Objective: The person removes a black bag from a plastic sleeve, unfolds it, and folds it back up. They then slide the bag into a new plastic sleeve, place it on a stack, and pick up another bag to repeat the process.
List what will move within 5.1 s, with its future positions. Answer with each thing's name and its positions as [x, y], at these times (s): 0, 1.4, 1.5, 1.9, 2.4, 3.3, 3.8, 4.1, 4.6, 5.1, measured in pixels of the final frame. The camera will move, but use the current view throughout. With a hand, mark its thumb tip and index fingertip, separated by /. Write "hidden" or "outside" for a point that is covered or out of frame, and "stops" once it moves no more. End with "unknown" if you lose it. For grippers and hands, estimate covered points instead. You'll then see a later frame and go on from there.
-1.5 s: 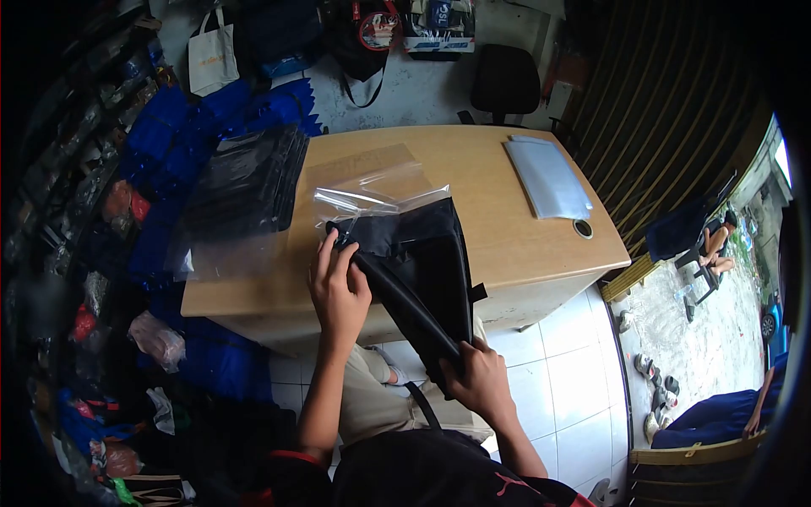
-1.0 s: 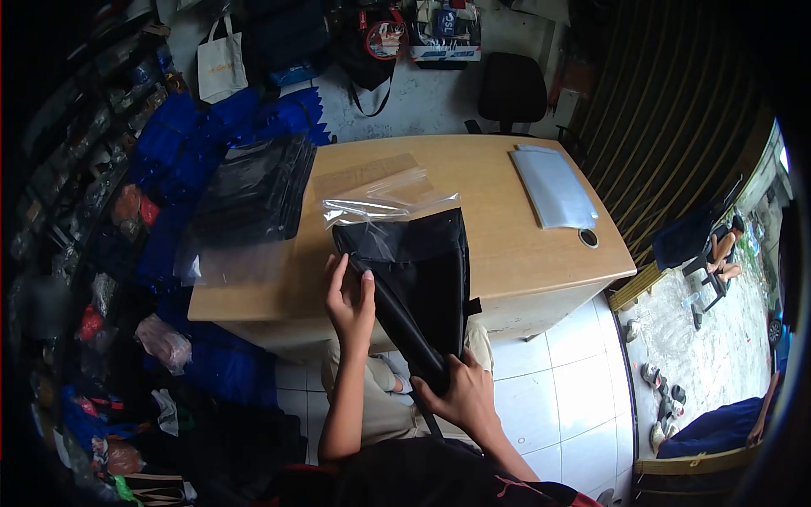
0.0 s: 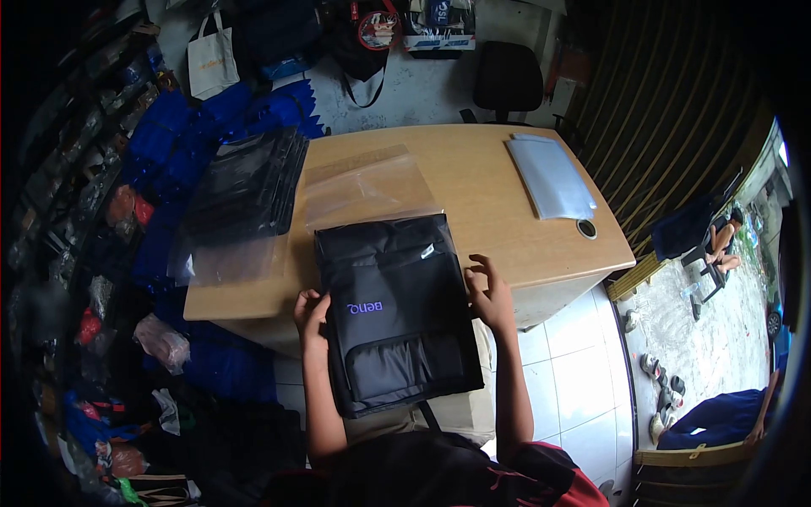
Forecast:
black BenQ bag: [397, 313] [392, 363] [391, 362] [394, 361] [397, 355] [392, 364] [391, 357] [391, 348] [394, 333] [391, 306]
clear plastic sleeve: [376, 209] [391, 284] [391, 286] [395, 295] [401, 302] [388, 323] [386, 329] [387, 327] [391, 313] [389, 295]
left hand: [327, 294]/[316, 294] [319, 373]/[324, 370] [319, 379]/[323, 373] [319, 378]/[323, 372] [320, 380]/[321, 367] [342, 422]/[327, 399] [349, 456]/[333, 418] [347, 447]/[337, 418] [334, 454]/[310, 388] [330, 390]/[309, 374]
right hand: [469, 273]/[475, 257] [461, 373]/[464, 379] [460, 381]/[461, 381] [466, 390]/[471, 383] [462, 395]/[463, 385] [465, 395]/[470, 399] [467, 411]/[468, 407] [476, 406]/[475, 405] [502, 363]/[502, 365] [480, 353]/[479, 357]

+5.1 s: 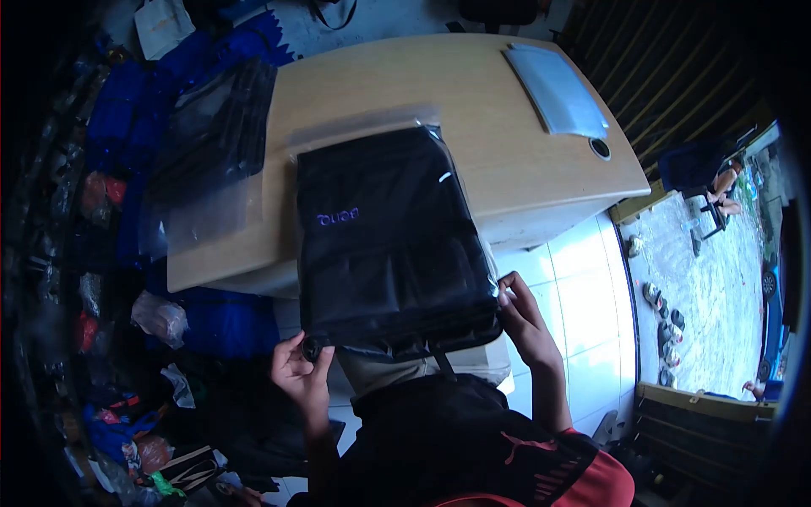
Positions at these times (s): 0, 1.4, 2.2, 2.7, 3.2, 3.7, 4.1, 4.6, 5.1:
black BenQ bag: [390, 241] [388, 193] [399, 235] [373, 167] [383, 192] [396, 209] [391, 201] [259, 107] [190, 136]
clear plastic sleeve: [387, 228] [387, 193] [396, 228] [377, 189] [389, 224] [398, 240] [393, 235] [264, 147] [187, 159]
left hand: [331, 349]/[305, 334] [333, 284]/[308, 295] [342, 337]/[314, 295] [331, 308]/[312, 278] [319, 360]/[307, 309] [330, 313]/[324, 287] [322, 288]/[320, 272] [172, 233]/[167, 211] [134, 216]/[129, 205]
right hand: [500, 293]/[499, 297] [475, 294]/[490, 270] [482, 325]/[486, 290] [486, 279]/[473, 243] [501, 323]/[499, 274] [483, 294]/[487, 255] [483, 279]/[475, 218] [352, 208]/[358, 118] [189, 154]/[215, 122]

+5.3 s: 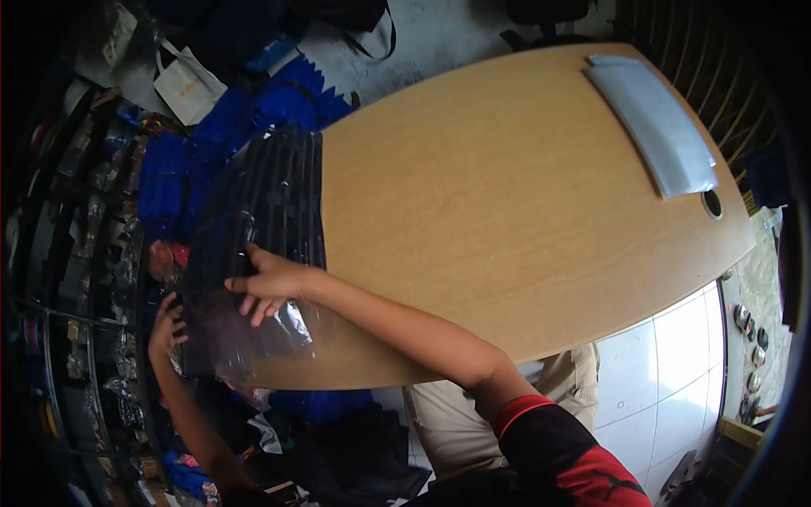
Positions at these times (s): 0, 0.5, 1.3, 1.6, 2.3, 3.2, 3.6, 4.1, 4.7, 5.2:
black BenQ bag: [241, 228] [253, 215] [246, 221] [239, 238] [238, 255] stops
clear plastic sleeve: [241, 253] [249, 240] [244, 246] [239, 261] [242, 284] stops
black fabric bag: hidden hidden hidden hidden [327, 473] [316, 457] [326, 450] [312, 464] outside outside
left hand: [181, 308]/[178, 295] [206, 245]/[198, 236] [188, 385]/[171, 375] [351, 474]/[347, 471] [414, 441]/[412, 437] [330, 440]/[344, 453] [340, 444]/[342, 445] [342, 459]/[343, 460] outside outside
right hand: [230, 283]/[255, 246] [273, 245]/[283, 214] [278, 236]/[286, 207] [279, 234]/[283, 203] [322, 388]/[322, 378] [340, 373]/[321, 368] [338, 376]/[322, 370] [333, 380]/[314, 372] [338, 387]/[313, 373] outside

